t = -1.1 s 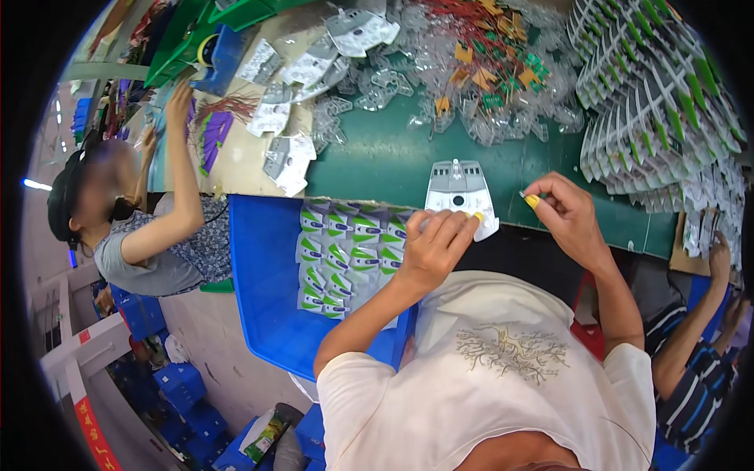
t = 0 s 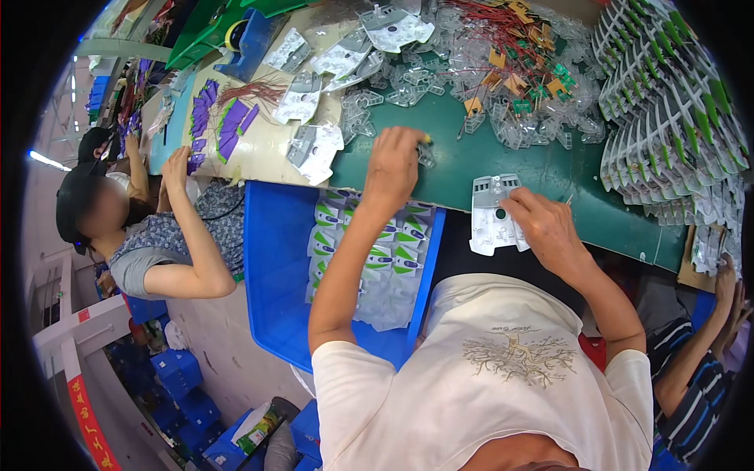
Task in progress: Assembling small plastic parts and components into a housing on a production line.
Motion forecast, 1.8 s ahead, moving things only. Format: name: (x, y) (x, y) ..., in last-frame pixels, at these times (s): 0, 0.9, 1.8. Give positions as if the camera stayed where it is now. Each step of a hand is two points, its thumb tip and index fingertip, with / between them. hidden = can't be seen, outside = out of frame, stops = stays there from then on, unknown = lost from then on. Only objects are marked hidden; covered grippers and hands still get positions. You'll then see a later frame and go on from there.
small clear plastic part: (425, 153) (500, 183) (505, 181)
left hand: (413, 147)/(423, 131) (481, 214)/(495, 198) (493, 208)/(511, 172)
right hand: (523, 220)/(511, 205) (522, 212)/(511, 201) (529, 219)/(527, 204)

